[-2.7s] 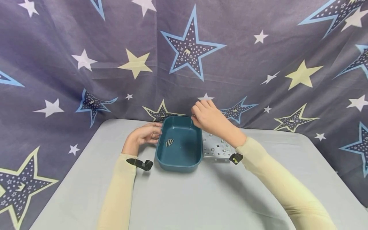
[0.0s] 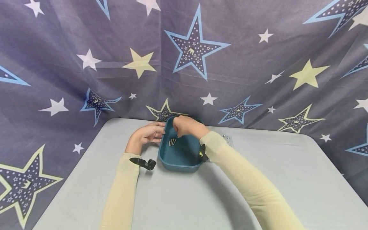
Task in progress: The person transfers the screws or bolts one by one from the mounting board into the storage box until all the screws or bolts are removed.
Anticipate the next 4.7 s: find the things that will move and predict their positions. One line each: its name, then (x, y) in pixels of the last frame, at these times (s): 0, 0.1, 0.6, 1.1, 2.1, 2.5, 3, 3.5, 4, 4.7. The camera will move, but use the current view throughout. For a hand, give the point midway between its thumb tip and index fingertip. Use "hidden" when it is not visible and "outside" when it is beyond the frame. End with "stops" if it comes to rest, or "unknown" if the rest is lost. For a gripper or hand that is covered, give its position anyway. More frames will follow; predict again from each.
small metal screw: (177, 132) (177, 133) (179, 140) stops

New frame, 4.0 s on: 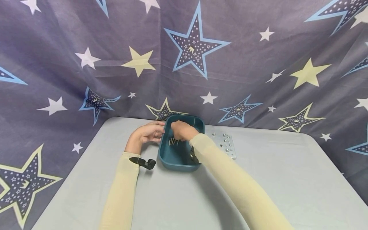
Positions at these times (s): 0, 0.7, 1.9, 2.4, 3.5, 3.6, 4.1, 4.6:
right hand: (172, 135) (175, 136) (201, 124) (219, 127) (226, 144) stops

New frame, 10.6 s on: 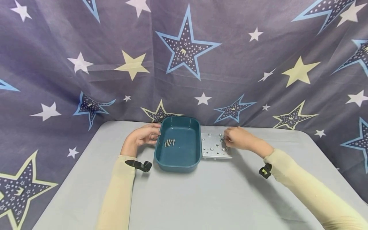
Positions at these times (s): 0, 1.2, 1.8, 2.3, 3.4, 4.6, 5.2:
long silver screw: (224, 141) (221, 132) (212, 123) (207, 117) (184, 113) (176, 125) (177, 132)
right hand: (223, 141) (219, 129) (211, 122) (205, 116) (183, 110) (175, 122) (175, 126)

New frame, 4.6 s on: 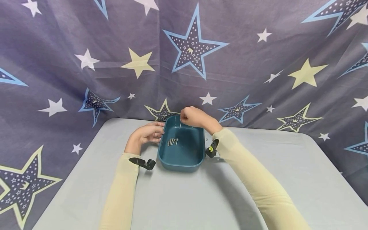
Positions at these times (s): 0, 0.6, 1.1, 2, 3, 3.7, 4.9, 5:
long silver screw: (181, 125) (181, 131) (183, 138) (182, 140) (179, 141) stops
right hand: (179, 121) (179, 125) (180, 131) (177, 136) stops

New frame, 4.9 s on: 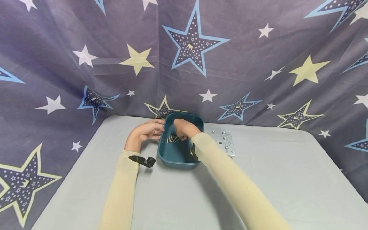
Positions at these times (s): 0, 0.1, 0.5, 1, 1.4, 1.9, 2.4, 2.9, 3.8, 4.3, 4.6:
right hand: (175, 135) (175, 135) (174, 135) (175, 134) (178, 130) (181, 117) (203, 119) (220, 127) (223, 132) stops

